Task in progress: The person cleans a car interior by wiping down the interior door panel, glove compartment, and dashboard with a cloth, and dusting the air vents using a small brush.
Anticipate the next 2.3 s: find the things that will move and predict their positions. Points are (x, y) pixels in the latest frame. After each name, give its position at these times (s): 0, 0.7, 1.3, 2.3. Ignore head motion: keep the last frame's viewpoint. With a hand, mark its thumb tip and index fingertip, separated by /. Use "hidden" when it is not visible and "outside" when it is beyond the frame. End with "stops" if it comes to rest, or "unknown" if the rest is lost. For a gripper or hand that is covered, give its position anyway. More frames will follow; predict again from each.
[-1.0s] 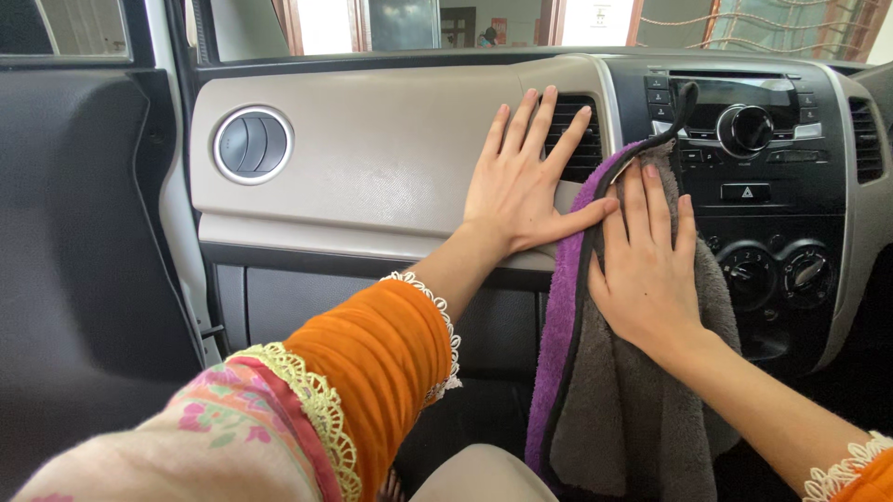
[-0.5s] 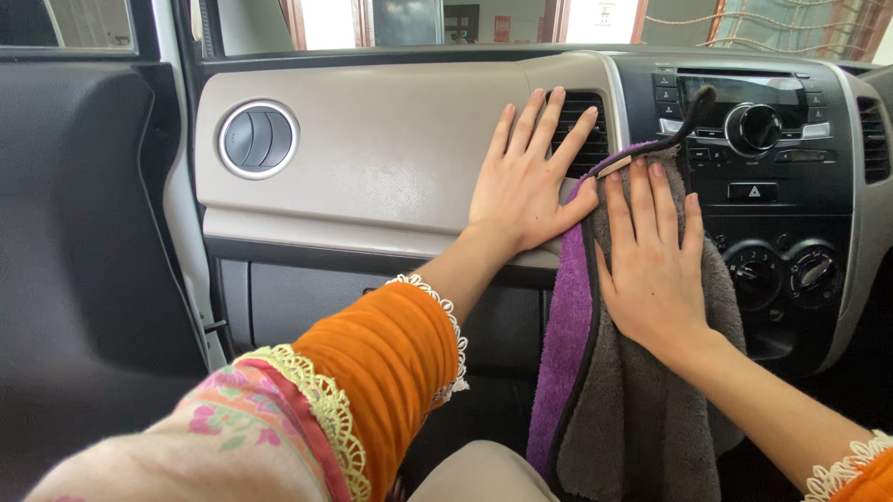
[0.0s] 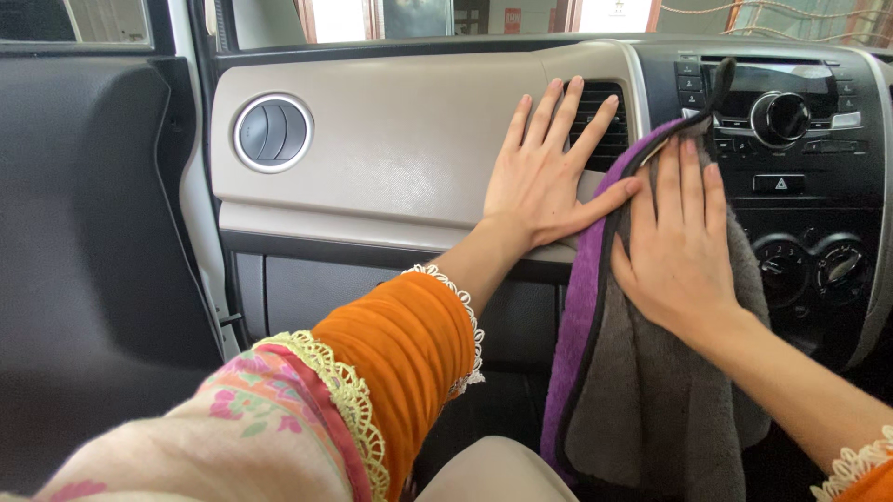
gray and purple microfiber cloth: (656, 335) (644, 296) (625, 287) (339, 209)
left hand: (636, 186)/(613, 90) (607, 174)/(611, 98) (566, 234)/(556, 177) (386, 125)/(315, 48)
right hand: (613, 239)/(646, 166) (610, 178)/(641, 117) (592, 182)/(623, 133) (500, 123)/(515, 71)

